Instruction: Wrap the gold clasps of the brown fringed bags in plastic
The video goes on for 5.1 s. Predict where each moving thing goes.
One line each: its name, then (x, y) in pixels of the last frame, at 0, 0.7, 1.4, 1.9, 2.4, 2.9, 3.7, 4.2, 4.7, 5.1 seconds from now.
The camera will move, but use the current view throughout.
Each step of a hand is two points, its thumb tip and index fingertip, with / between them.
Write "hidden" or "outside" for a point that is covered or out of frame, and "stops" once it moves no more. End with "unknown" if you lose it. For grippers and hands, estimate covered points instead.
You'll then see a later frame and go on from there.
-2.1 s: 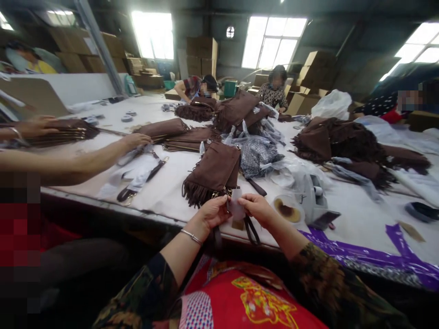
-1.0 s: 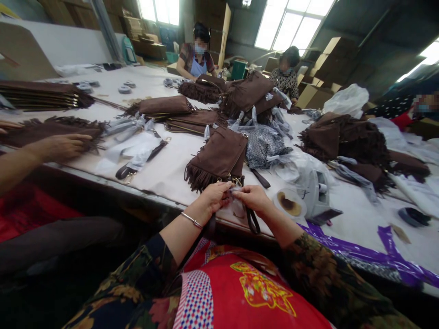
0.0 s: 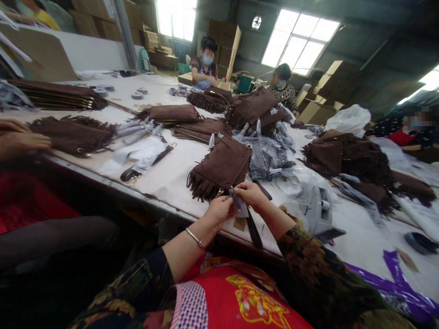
brown fringed bag: (222, 167) (223, 167) (223, 171) (224, 172) (224, 172) (225, 172) (226, 172) (226, 170) (229, 171) (229, 173)
small clear plastic sleeve: (239, 205) (239, 204) (227, 217) (224, 213) (225, 211) (224, 209) (229, 209) (231, 207) stops
left hand: (237, 197)/(237, 199) (235, 193)/(234, 195) (227, 206)/(228, 210) (226, 207)/(227, 216) (224, 211)/(224, 213) (229, 211)/(227, 213) (232, 207)/(228, 215) (234, 207)/(230, 214) stops
right hand: (235, 190)/(234, 193) (232, 188)/(232, 187) (235, 214)/(225, 206) (229, 205)/(226, 207) (230, 206)/(228, 209) (229, 206)/(230, 209) (234, 213)/(228, 208) (357, 219)/(352, 217) (342, 220)/(345, 225) (337, 236)/(339, 243)

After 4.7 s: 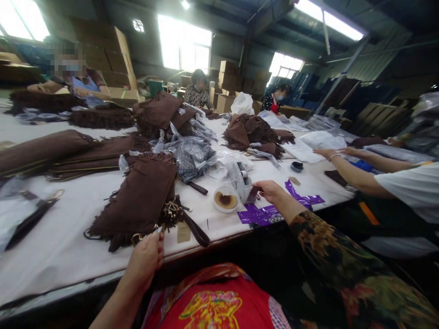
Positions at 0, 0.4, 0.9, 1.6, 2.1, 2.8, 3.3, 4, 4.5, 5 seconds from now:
brown fringed bag: (139, 196) (141, 199) (140, 198) (138, 199) (137, 199) (137, 202) (134, 204) (128, 204) (136, 201) (140, 200)
small clear plastic sleeve: (160, 229) (159, 231) (164, 233) (168, 232) (168, 234) (169, 235) (169, 234) (163, 232) (173, 241) (173, 241)
piece of clear tape: hidden (255, 199) (180, 228) (159, 233) (163, 236) hidden hidden hidden hidden hidden
left hand: (165, 231)/(163, 239) (165, 230)/(164, 238) (159, 234)/(165, 242) (160, 239)/(166, 242) (159, 236)/(164, 243) (159, 239)/(168, 247) unknown
right hand: (253, 183)/(255, 185) (255, 196)/(258, 200) (183, 231)/(188, 235) (159, 232)/(168, 234) (170, 235)/(167, 236) (163, 239)/(166, 239) (159, 238)/(161, 241) (153, 233)/(160, 240) (169, 228)/(168, 227) (161, 292)/(160, 288)

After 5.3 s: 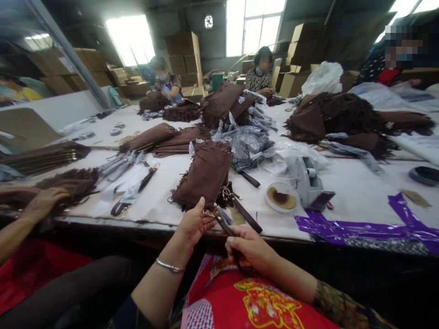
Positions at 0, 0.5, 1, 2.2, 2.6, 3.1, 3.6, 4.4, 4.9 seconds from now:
brown fringed bag: (205, 175) (207, 165) (204, 166) (203, 168) (205, 170) stops
long clear plastic sleeve: hidden hidden hidden (229, 212) (233, 233) (238, 230) (245, 236) (246, 243) (245, 242)
left hand: (205, 198)/(211, 205) (209, 165)/(210, 165) (228, 213)/(230, 217) (224, 202)/(233, 211) (235, 217)/(229, 220) (229, 221)/(231, 224) (226, 205)/(225, 204) (232, 214)/(228, 214) (233, 217)/(229, 216)
right hand: (227, 241)/(223, 240) (235, 217)/(234, 223) (225, 234)/(230, 238) (240, 231)/(240, 237) (244, 256)/(240, 251) (234, 208)/(237, 213) (245, 229)/(247, 238) (249, 238)/(251, 248) (248, 239)/(249, 246)

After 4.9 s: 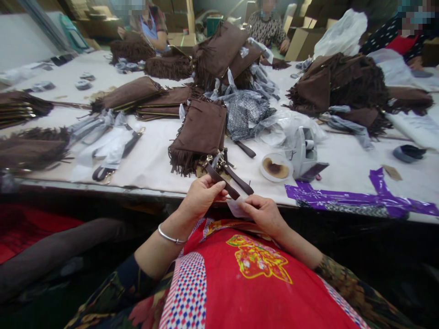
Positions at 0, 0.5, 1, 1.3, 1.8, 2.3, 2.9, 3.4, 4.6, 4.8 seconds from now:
brown fringed bag: (200, 134) (200, 134) (200, 133) (200, 134) (199, 133) (200, 134) (199, 133) (196, 134) (188, 133) (189, 134)
long clear plastic sleeve: (237, 207) (235, 210) (237, 208) (238, 210) (237, 210) (235, 211) (229, 208) (240, 210) (220, 188) (219, 189)
left hand: (227, 183)/(223, 183) (228, 183)/(223, 184) (225, 184)/(221, 185) (223, 183)/(220, 184) (222, 187)/(220, 186) (221, 187)/(220, 188) (226, 192)/(225, 192) (208, 161)/(214, 166) (209, 152)/(208, 157) (208, 152)/(209, 158)
right hand: (240, 205)/(240, 210) (240, 207)/(239, 214) (239, 206)/(241, 212) (239, 206)/(242, 215) (237, 203)/(237, 212) (235, 206)/(234, 206) (231, 205)/(228, 201) (234, 199)/(235, 201) (210, 152)/(215, 156) (210, 166)/(214, 174)

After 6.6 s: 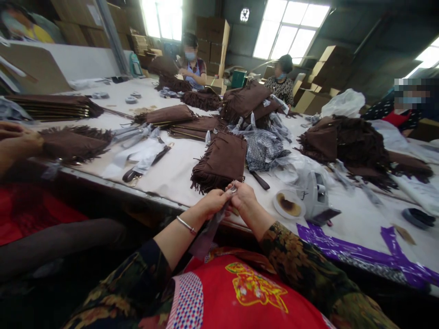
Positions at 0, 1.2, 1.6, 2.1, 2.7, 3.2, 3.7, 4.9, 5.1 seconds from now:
long clear plastic sleeve: (212, 228) (222, 202) (219, 210) (220, 207) (222, 207) (226, 196) (224, 195) (215, 230) (215, 233)
piece of clear tape: hidden hidden hidden hidden (334, 216) (286, 217) (224, 195) (226, 206) hidden
left hand: (234, 191)/(231, 201) (226, 200)/(228, 207) (227, 197)/(227, 207) (231, 198)/(228, 203) (232, 198)/(228, 204) (224, 199)/(225, 207) (223, 202)/(222, 205) (227, 204)/(226, 206) (226, 205)/(226, 207)
right hand: (234, 181)/(236, 181) (228, 195)/(222, 197) (233, 191)/(232, 191) (336, 196)/(334, 200) (337, 214)/(338, 218) (289, 221)/(290, 227) (223, 195)/(226, 202) (230, 205)/(228, 206) (228, 206)/(227, 208)

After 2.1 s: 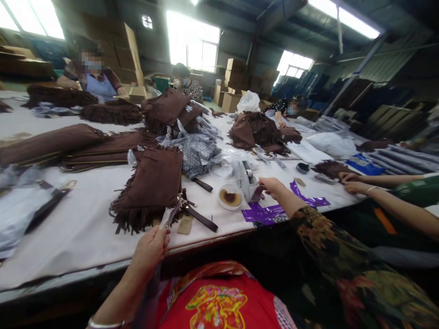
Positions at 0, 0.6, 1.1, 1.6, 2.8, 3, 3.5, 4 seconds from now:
long clear plastic sleeve: (159, 243) (161, 242) (165, 224) (162, 225) (160, 276) (160, 280) (167, 270) (171, 264)
piece of clear tape: hidden (262, 195) (228, 216) (161, 225) (167, 237) hidden hidden hidden
left hand: (169, 225)/(169, 232) (171, 225)/(170, 232) (163, 229)/(168, 237) (162, 234)/(165, 237) (165, 236)/(165, 239) (165, 237)/(166, 239) (169, 235)/(176, 243) (168, 234)/(170, 240)
right hand: (259, 178)/(258, 182) (262, 192)/(264, 195) (230, 220)/(234, 223) (160, 226)/(167, 232) (174, 231)/(171, 234) (171, 235)/(171, 237) (166, 233)/(171, 239) (166, 238)/(173, 241)

